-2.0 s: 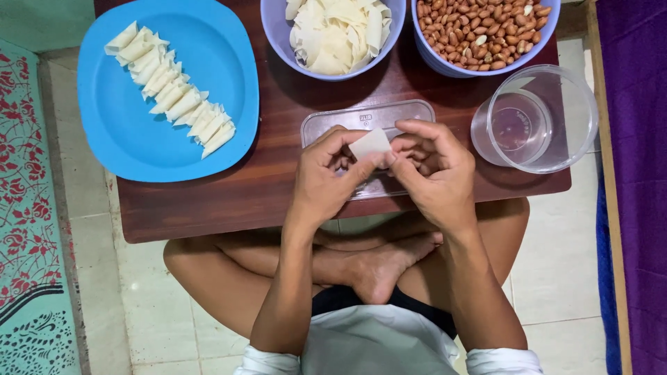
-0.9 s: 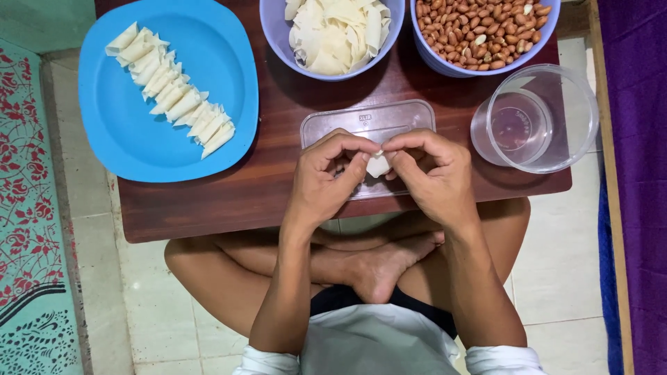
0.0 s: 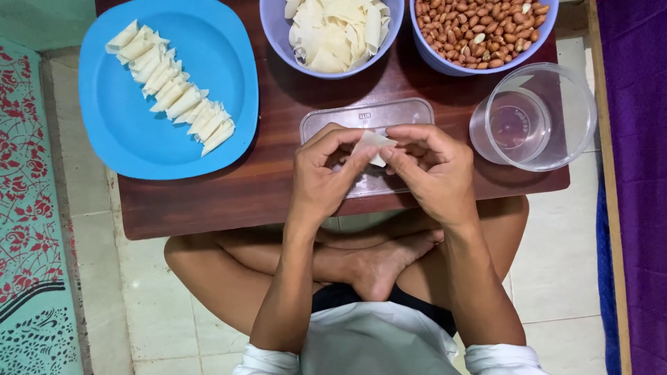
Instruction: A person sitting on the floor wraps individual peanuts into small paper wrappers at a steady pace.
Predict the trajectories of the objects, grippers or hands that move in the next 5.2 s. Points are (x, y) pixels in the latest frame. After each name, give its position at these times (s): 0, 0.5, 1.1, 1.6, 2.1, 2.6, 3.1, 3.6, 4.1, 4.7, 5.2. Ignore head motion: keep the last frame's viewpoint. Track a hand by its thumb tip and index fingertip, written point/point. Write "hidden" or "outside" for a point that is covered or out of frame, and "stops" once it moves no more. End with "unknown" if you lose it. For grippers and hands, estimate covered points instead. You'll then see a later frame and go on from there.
small white wrapper: (374, 147) (369, 148) (388, 146) (406, 145) (406, 145) (384, 149) (366, 156) stops
left hand: (379, 148)/(373, 133) (354, 143)/(360, 139) (400, 114)/(408, 102) (445, 46)/(459, 35) (435, 53)/(449, 39) (376, 160)/(379, 149) (367, 172)/(363, 168) (369, 176)/(364, 170) (370, 176)/(367, 174) (366, 170)/(366, 168) (365, 169)/(365, 165)
right hand: (387, 153)/(389, 133) (403, 136)/(378, 136) (485, 104)/(475, 88) (492, 44)/(481, 31) (487, 38)/(478, 30) (394, 161)/(388, 159) (377, 171)/(369, 166) (378, 177)/(369, 160) (375, 173)/(369, 166) (376, 173)/(371, 171) (372, 167)/(370, 164)

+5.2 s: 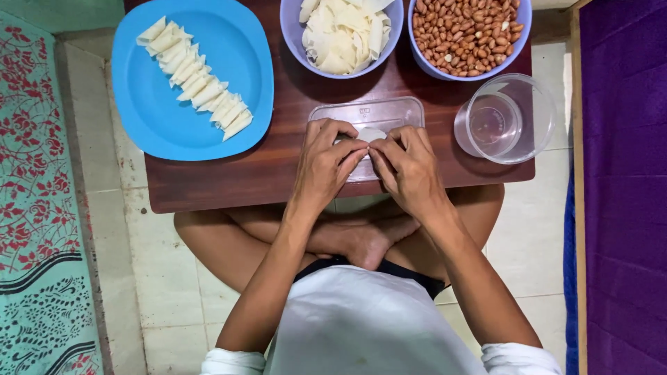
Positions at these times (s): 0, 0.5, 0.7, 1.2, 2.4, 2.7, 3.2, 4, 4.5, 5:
small white wrapper: (370, 138) (370, 155) (371, 164) (369, 150) (372, 134) (370, 140) (365, 151) (369, 162) (368, 174) (362, 184)
left hand: (366, 150)/(367, 146) (368, 161)/(367, 154) (366, 165)/(368, 152) (367, 154)/(363, 153) (365, 144)/(362, 143) (365, 146)/(362, 145) (374, 159)/(372, 134) (369, 168)/(366, 162) (372, 178)/(363, 167) (377, 187)/(365, 158)
right hand: (373, 147)/(371, 145) (374, 154)/(375, 151) (373, 159)/(373, 157) (371, 152)/(372, 152) (375, 142)/(374, 143) (373, 143)/(374, 145) (376, 153)/(373, 153) (376, 164)/(367, 161) (376, 176)/(366, 172) (375, 184)/(352, 181)

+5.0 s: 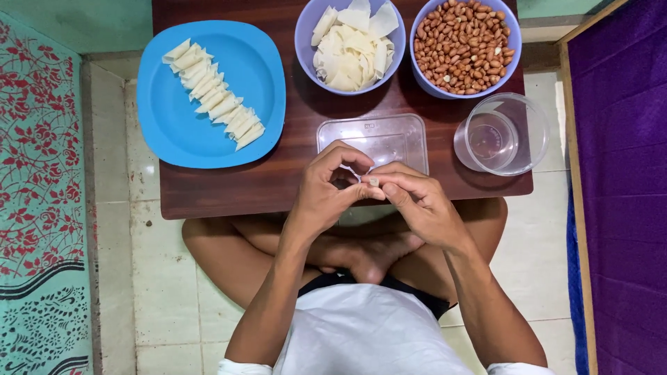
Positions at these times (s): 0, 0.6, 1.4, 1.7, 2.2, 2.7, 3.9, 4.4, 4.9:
small white wrapper: (372, 181) (375, 181) (374, 189) (372, 185) (359, 180) (356, 171) (224, 119) (236, 131) (236, 131)
left hand: (384, 189)/(372, 163) (384, 188)/(383, 176) (391, 206)/(385, 179) (364, 188)/(362, 176) (346, 184)/(349, 177) (337, 174)/(339, 168) (206, 128)/(206, 132) (200, 126)/(200, 130) (301, 109)/(300, 106)
right hand: (382, 185)/(361, 183) (379, 180)/(376, 188) (382, 195)/(373, 200) (373, 188)/(365, 196) (360, 176)/(355, 176) (367, 176)/(366, 164) (224, 111)/(212, 112) (227, 104)/(216, 96) (371, 61)/(368, 43)

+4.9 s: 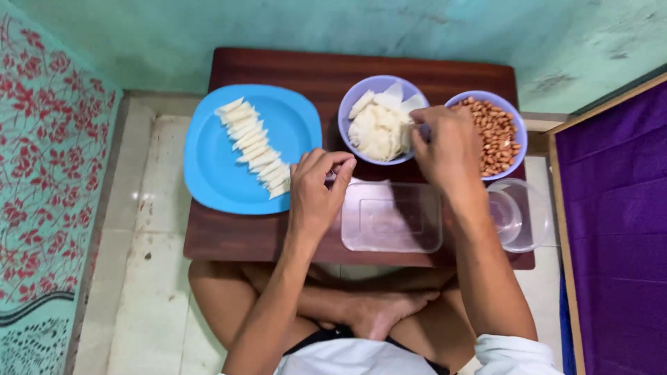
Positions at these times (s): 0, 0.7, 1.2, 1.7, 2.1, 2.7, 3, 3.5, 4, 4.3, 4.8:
small white wrapper: hidden hidden (404, 143) (410, 141) (400, 174) (399, 219) (401, 217) (398, 214) (405, 216) (405, 218) (409, 222)
left hand: (355, 163)/(353, 160) (386, 162)/(388, 155) (401, 164)/(402, 138) (393, 151)/(394, 146) (399, 186)/(396, 168) (385, 213)/(392, 209) (386, 214)/(389, 208) (377, 206)/(378, 212) (390, 219)/(388, 219) (388, 214)/(389, 219) (400, 223)/(402, 217)
right hand: (414, 133)/(413, 119) (419, 146)/(410, 128) (450, 149)/(444, 135) (441, 145)/(436, 131) (421, 178)/(412, 173) (412, 214)/(408, 209) (413, 212)/(409, 207) (417, 211)/(418, 210) (415, 209)/(417, 202) (421, 206)/(416, 205) (421, 209)/(415, 209)

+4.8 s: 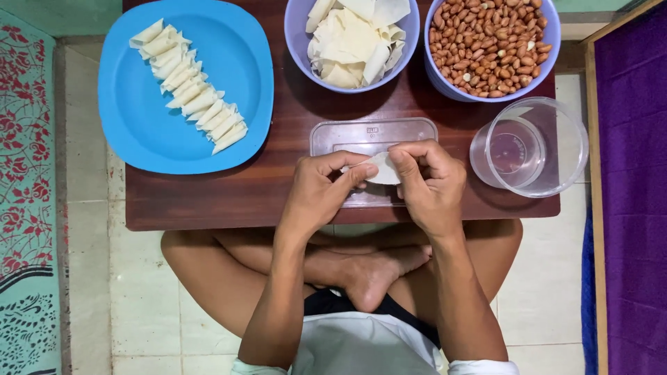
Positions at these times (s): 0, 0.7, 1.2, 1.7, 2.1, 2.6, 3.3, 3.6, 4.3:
small white wrapper: (382, 169) (385, 172) (387, 173) (384, 169) (382, 172) (387, 146) (378, 168) (377, 171) (378, 175)
left hand: (370, 171)/(373, 163) (377, 155)/(382, 128) (381, 147)/(385, 120) (366, 132)/(377, 114) (361, 129)/(374, 110) (341, 134)/(355, 118) (377, 135)/(377, 129) (381, 134)/(377, 126) (372, 129)/(361, 172)
right hand: (396, 151)/(390, 150) (403, 154)/(399, 136) (401, 153)/(391, 134) (410, 151)/(402, 129) (403, 155)/(399, 138) (410, 156)/(413, 145) (389, 158)/(387, 157) (388, 158)/(385, 161) (389, 154)/(387, 179)

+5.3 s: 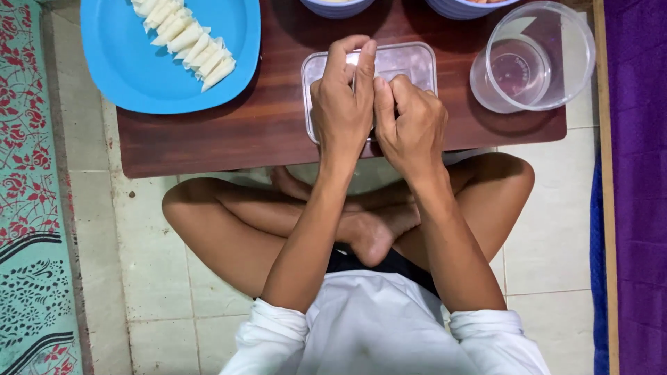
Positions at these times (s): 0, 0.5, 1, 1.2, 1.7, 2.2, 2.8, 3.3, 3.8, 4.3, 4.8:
small white wrapper: (373, 104) (374, 108) (375, 101) (376, 103) (371, 95) (367, 85) (377, 80) stops
clear round plastic cup: (530, 60) (530, 60) (530, 60) (530, 60) (530, 60) (530, 60) (530, 60) (530, 60) (551, 19) (542, 33) (542, 33)
left hand: (371, 52)/(366, 44) (369, 59)/(359, 44) (361, 45)/(363, 27) (363, 51)/(359, 23) (357, 46)/(356, 12) (352, 66)/(356, 51) outside outside outside outside outside
right hand: (382, 82)/(396, 112) (381, 83)/(397, 114) (387, 68)/(397, 111) (388, 69)/(397, 109) (384, 70)/(393, 109) (380, 93)/(378, 86) outside outside outside outside outside

